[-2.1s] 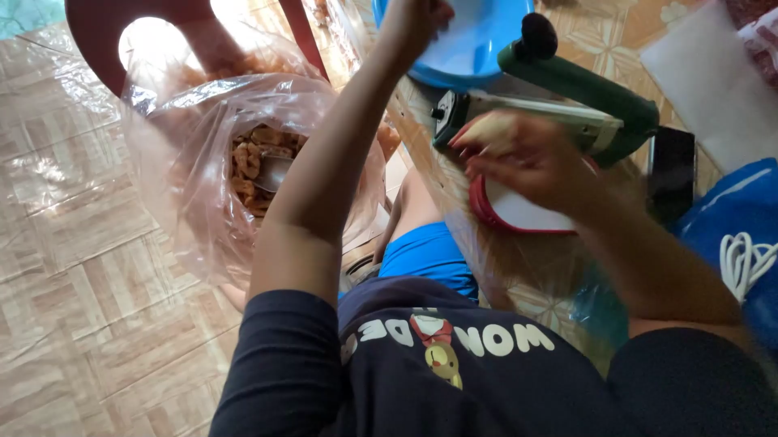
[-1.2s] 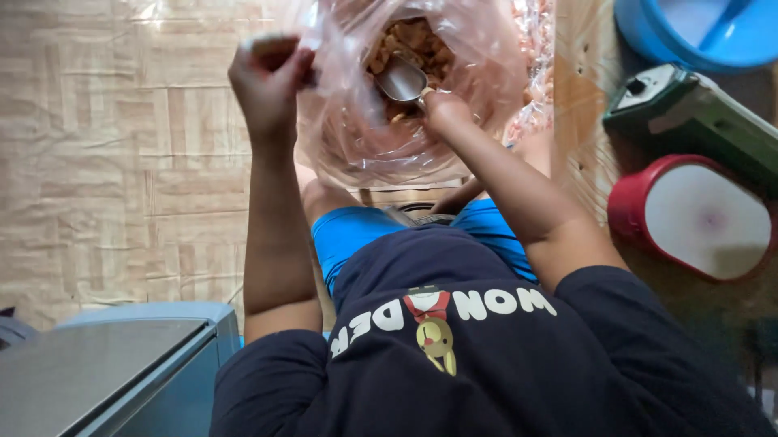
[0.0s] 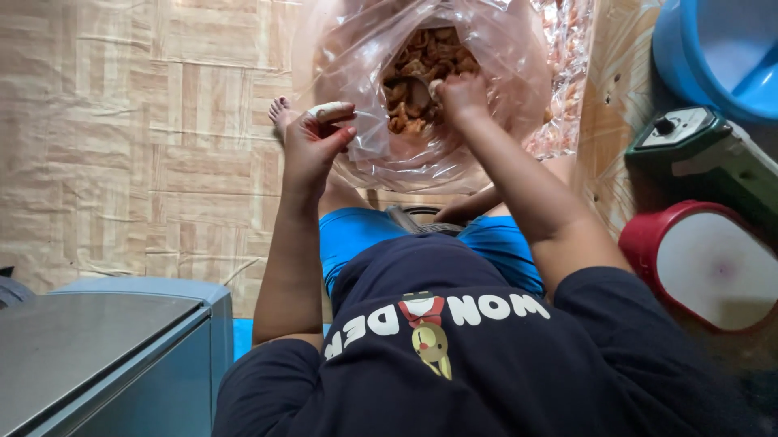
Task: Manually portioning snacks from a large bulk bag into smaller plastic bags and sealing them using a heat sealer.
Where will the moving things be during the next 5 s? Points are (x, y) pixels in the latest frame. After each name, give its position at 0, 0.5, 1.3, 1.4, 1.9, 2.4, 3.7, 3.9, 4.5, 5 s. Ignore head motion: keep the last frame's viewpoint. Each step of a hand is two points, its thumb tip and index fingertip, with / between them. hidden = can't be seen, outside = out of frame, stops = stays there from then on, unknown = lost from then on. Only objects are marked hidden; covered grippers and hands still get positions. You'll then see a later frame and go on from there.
metal scoop: (419, 92) (412, 110) (446, 79) (448, 82) (480, 73) (552, 71) (533, 88) (530, 97) (548, 85) (535, 91)
small clear plastic bag: (365, 121) (365, 134) (377, 125) (380, 123) (403, 88) (443, 88) stops
left hand: (352, 132)/(350, 108) (353, 124)/(342, 95) (369, 111)/(379, 92) (373, 113)/(377, 93) (401, 70)/(412, 44) (436, 69)/(445, 78) (438, 74)/(448, 57) (439, 75)/(445, 42) (435, 69)/(438, 67) (437, 58)/(445, 38)
right hand: (449, 101)/(441, 95) (444, 115)/(439, 107) (452, 113)/(455, 95) (453, 113)/(457, 94) (495, 109)/(495, 92) (533, 120)/(535, 97) (526, 126)/(524, 102) (532, 131)/(529, 110) (530, 127)/(532, 102) (535, 127)/(535, 108)

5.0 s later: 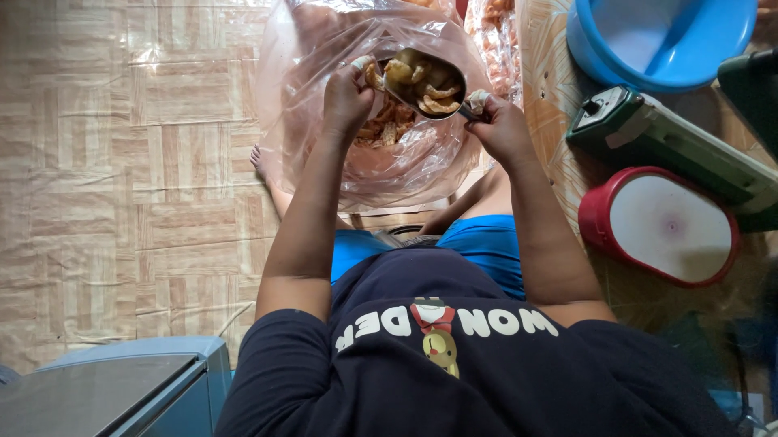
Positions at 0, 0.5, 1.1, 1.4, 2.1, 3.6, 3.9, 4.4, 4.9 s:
metal scoop: (430, 85) (420, 102) (435, 88) (407, 92) (425, 86) (423, 67) (416, 71) (444, 85) (413, 102)
small clear plastic bag: (382, 109) (386, 100) (391, 112) (390, 111) (348, 94) (363, 96) (383, 101) (369, 95) (394, 95)
left hand: (373, 82)/(377, 64) (378, 85)/(382, 52) (390, 88)/(390, 80) (381, 103)/(383, 84) (328, 91)/(330, 62) (347, 88)/(354, 67) (374, 84)/(381, 78) (354, 82)/(362, 55) (373, 62)/(406, 49)
right hand: (470, 130)/(467, 113) (457, 144)/(452, 127) (487, 110)/(486, 99) (455, 90)/(441, 84) (453, 82)/(454, 83) (464, 102)/(467, 93) (471, 69)/(460, 65) (496, 102)/(485, 93) (434, 95)/(435, 58)

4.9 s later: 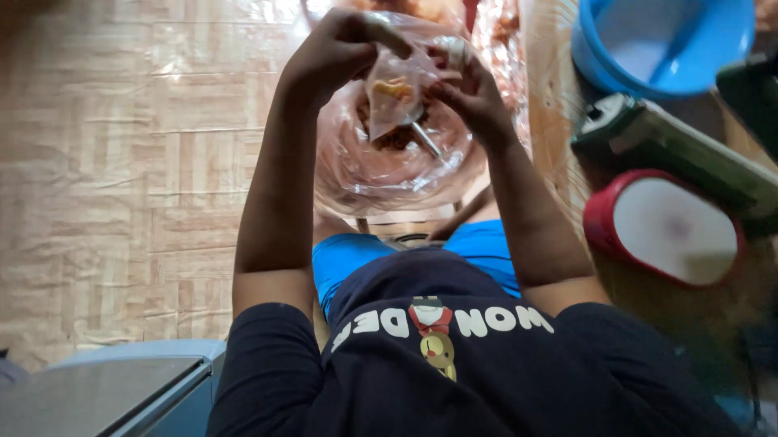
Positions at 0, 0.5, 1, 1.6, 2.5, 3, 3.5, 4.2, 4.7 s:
small clear plastic bag: (394, 92) (630, 111) outside outside (677, 145) (657, 182) (673, 199) (667, 199) (691, 195)
green heat sealer: (678, 151) (678, 151) (678, 151) (678, 151) (678, 151) (699, 145) (693, 160) (692, 167) (707, 165)
left hand: (374, 59)/(405, 46) (595, 162)/(624, 94) outside outside (614, 86)/(617, 60) (666, 99)/(689, 82) (689, 94)/(719, 100) outside/(734, 69) outside/(747, 67)
right hand: (433, 92)/(433, 56) (701, 103)/(731, 98) (740, 223)/(769, 201) outside (717, 62)/(716, 69) (734, 112)/(735, 101) (755, 134)/(738, 130) (750, 116)/(765, 127) (717, 214)/(736, 192)

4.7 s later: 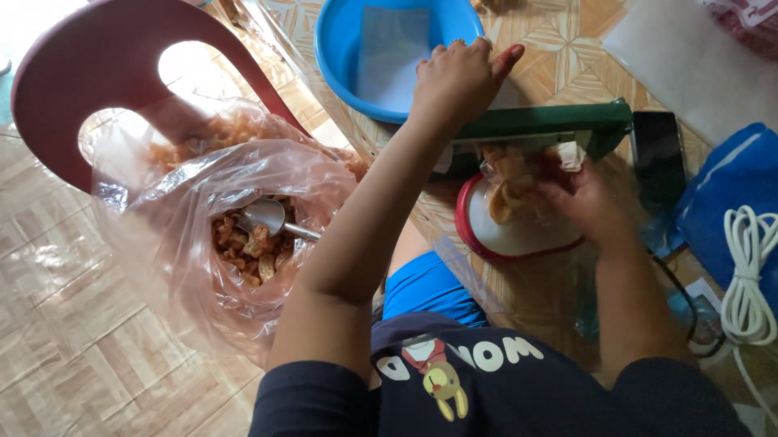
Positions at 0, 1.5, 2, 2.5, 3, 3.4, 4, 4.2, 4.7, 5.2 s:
metal scoop: (265, 217) (265, 217) (265, 217) (265, 217) (259, 216) (237, 221) (196, 271) stops
small clear plastic bag: hidden (390, 69) (395, 64) (263, 157) (97, 275) (131, 398) (171, 365) (184, 360) (205, 366) (222, 337)
green heat sealer: (523, 131) (493, 112) stops
round golden snack piece: hidden hidden hidden hidden hidden hidden hidden hidden (257, 241) (234, 243)
left hand: (518, 51)/(480, 62) (424, 104)/(405, 118) (408, 126)/(403, 123) (362, 58)/(367, 52) (134, 287)/(109, 284) (128, 403)/(108, 402) (151, 382)/(151, 354) (168, 370)/(163, 349) (190, 372)/(179, 352) (227, 325)/(207, 300)

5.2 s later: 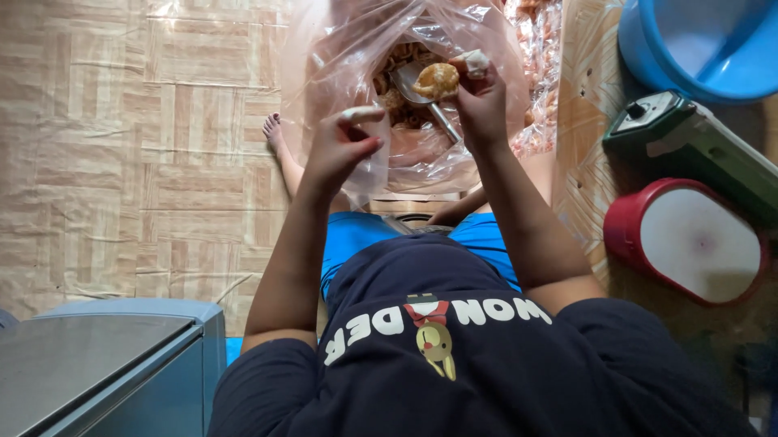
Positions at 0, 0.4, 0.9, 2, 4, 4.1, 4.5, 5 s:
metal scoop: (415, 87) (415, 87) (415, 87) (415, 87) (421, 111) (418, 114) (419, 114) (401, 119)
small clear plastic bag: (368, 152) (408, 136) (419, 132) (411, 110) (342, 140) (338, 141) (342, 143) (349, 136)
round golden snack piece: (436, 81) (427, 102) (428, 115) hidden hidden hidden hidden hidden
left hand: (381, 145)/(383, 111) (405, 116)/(403, 99) (413, 112)/(406, 59) (399, 107)/(401, 72) (309, 162)/(313, 122) (307, 163)/(311, 122) (311, 163)/(313, 123) (321, 159)/(323, 113)
right hand: (445, 80)/(452, 63) (437, 105)/(454, 77) (442, 97)/(449, 99) (435, 112)/(434, 70) (454, 81)/(454, 84) (450, 106)/(445, 105) (436, 98)/(446, 108) (433, 130)/(424, 112)

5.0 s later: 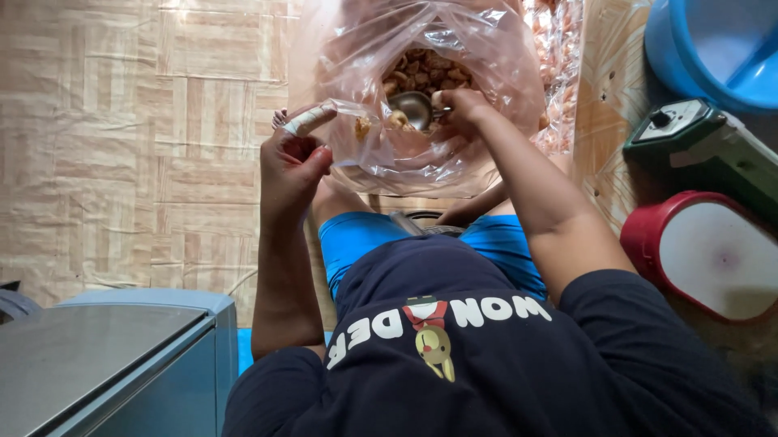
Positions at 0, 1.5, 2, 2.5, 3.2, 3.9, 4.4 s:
metal scoop: (411, 110) (485, 76) (461, 79) (453, 98) hidden hidden hidden
small clear plastic bag: (357, 131) (440, 103) (432, 100) (422, 96) (449, 91) (460, 110) (521, 94)
left hand: (329, 155)/(332, 108) (439, 87)/(444, 61) (433, 88)/(437, 64) (420, 90)/(430, 60) (451, 102)/(456, 60) (466, 135)/(483, 93) (510, 146)/(494, 55)
right hand: (444, 122)/(435, 103) (538, 86)/(531, 80) (498, 88)/(504, 84) (476, 90)/(479, 87) (455, 81)/(474, 85) (460, 117)/(464, 117) (556, 79)/(576, 89)

